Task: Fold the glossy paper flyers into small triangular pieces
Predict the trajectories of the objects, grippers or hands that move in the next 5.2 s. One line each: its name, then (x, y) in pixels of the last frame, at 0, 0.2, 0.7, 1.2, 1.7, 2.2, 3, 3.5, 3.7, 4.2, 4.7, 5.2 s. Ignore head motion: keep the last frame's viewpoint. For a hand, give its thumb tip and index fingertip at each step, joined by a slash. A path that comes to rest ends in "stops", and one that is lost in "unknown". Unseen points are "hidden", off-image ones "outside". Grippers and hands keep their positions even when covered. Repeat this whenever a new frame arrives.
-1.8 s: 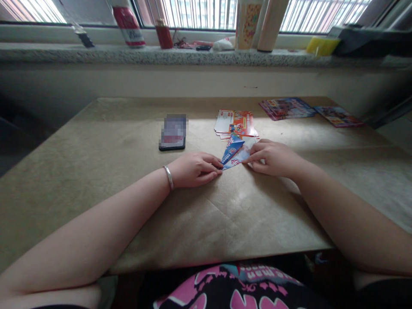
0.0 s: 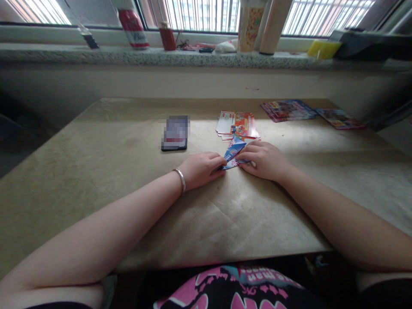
glossy blue and orange paper flyer: (236, 152) (235, 152) (231, 158) (236, 154) (235, 149) (231, 151) (232, 155) (237, 154) (238, 153) (237, 150) (229, 164) (230, 164)
left hand: (224, 172)/(224, 167) (225, 169)/(224, 170) (227, 162)/(222, 165) (222, 161)/(218, 165) (213, 154)/(210, 159) (216, 154)/(216, 156) (212, 158)/(212, 159) (208, 157)/(209, 157) (208, 156)/(208, 157) (207, 150)/(207, 153) (219, 162)/(226, 154) (223, 174)/(226, 151)
right hand: (242, 164)/(237, 161) (240, 163)/(240, 164) (235, 162)/(235, 164) (246, 159)/(246, 161) (259, 152)/(258, 152) (242, 158)/(241, 161) (244, 160)/(243, 161) (255, 154)/(255, 154) (257, 152)/(256, 153) (258, 150)/(256, 152) (248, 159)/(245, 160) (245, 157)/(242, 156)

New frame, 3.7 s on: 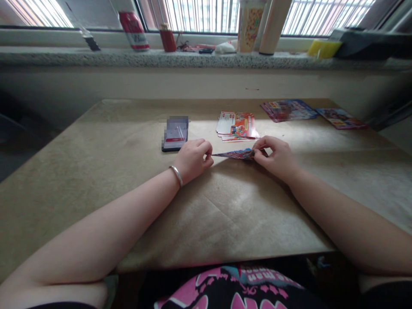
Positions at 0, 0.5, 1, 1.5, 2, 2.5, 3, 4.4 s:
glossy blue and orange paper flyer: (238, 154) (237, 150) (229, 164) stops
left hand: (208, 157)/(208, 157) (207, 150)/(207, 153) (219, 162)/(226, 154) (223, 174)/(226, 151) (224, 178)/(227, 148) (224, 178)/(229, 146) (224, 178)/(227, 140) (222, 174)/(225, 155)
right hand: (256, 153)/(255, 153) (257, 150)/(255, 152) (248, 159)/(245, 160) (245, 157)/(242, 157) (241, 160)/(233, 148) (237, 158)/(232, 155) (236, 160)/(228, 150) (240, 174)/(233, 157)

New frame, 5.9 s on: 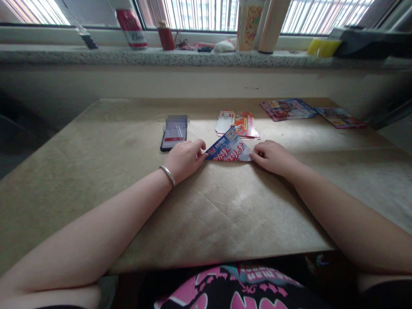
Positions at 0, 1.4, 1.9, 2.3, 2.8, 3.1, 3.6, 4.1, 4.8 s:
glossy blue and orange paper flyer: (229, 149) (229, 152) (229, 149) (232, 155) (233, 157) (232, 153) (230, 151) (231, 149) (238, 151)
left hand: (206, 156)/(204, 152) (203, 159)/(201, 160) (209, 160)/(214, 139) (216, 174)/(224, 166) (216, 181)/(226, 167) (214, 167)/(221, 164) (216, 165)/(219, 160) (216, 165)/(223, 162) (217, 173)/(227, 166)
right hand: (251, 155)/(258, 160) (255, 160)/(263, 161) (250, 153)/(248, 153) (252, 151)/(244, 150) (250, 153)/(243, 149) (245, 173)/(236, 162) (246, 182)/(233, 158) (244, 171)/(236, 168) (254, 165)/(256, 170)

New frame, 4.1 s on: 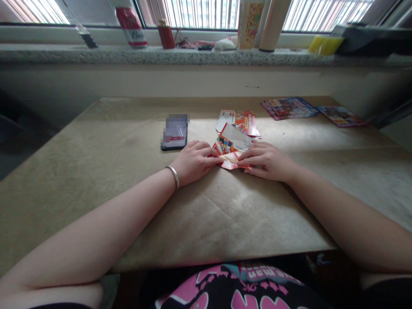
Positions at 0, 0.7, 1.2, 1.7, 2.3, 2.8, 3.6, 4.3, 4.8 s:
glossy blue and orange paper flyer: (232, 149) (239, 150) stops
left hand: (217, 164)/(224, 161) (217, 172)/(228, 165) (220, 170)/(233, 162) (222, 171)/(231, 162) (223, 175)/(233, 164) (226, 178)/(232, 164) (224, 176)/(229, 164) (220, 170)/(220, 167) (220, 170)/(228, 164)
right hand: (245, 170)/(237, 167) (255, 164)/(257, 170) (252, 154)/(261, 159) (253, 155)/(257, 156) (244, 160)/(247, 163) (246, 158)/(248, 160) stops

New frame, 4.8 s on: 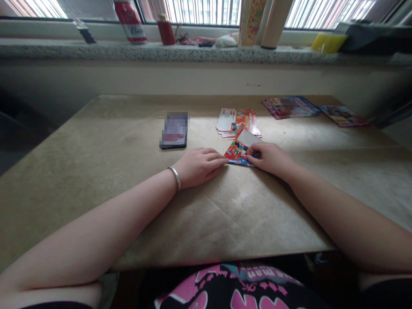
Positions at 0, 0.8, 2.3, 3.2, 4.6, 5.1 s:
left hand: (220, 169)/(228, 163) (225, 174)/(229, 164) (229, 182)/(230, 161) (227, 177)/(231, 160) (223, 173)/(225, 163) (213, 163)/(212, 163)
right hand: (247, 157)/(249, 159) (247, 157)/(249, 159) (250, 151)/(247, 152) (251, 154)/(251, 154) (240, 163)/(233, 165) (239, 164)/(227, 163)

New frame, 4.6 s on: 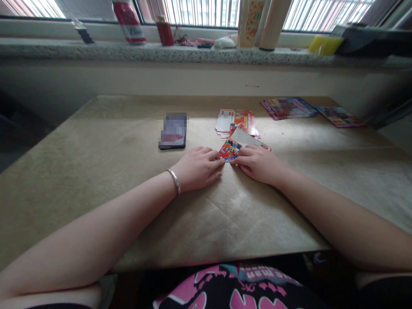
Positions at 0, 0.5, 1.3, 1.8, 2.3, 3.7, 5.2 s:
left hand: (222, 174)/(224, 164) (212, 163)/(210, 164) (219, 170)/(221, 164) (219, 169)/(224, 163) (217, 169)/(224, 163) (221, 164)/(218, 162) (216, 158)/(212, 161)
right hand: (238, 164)/(232, 165) (238, 165)/(226, 163) (241, 164)/(233, 166) (256, 165)/(248, 168) (262, 167)/(256, 170) (237, 164)/(234, 163) (251, 152)/(250, 153)

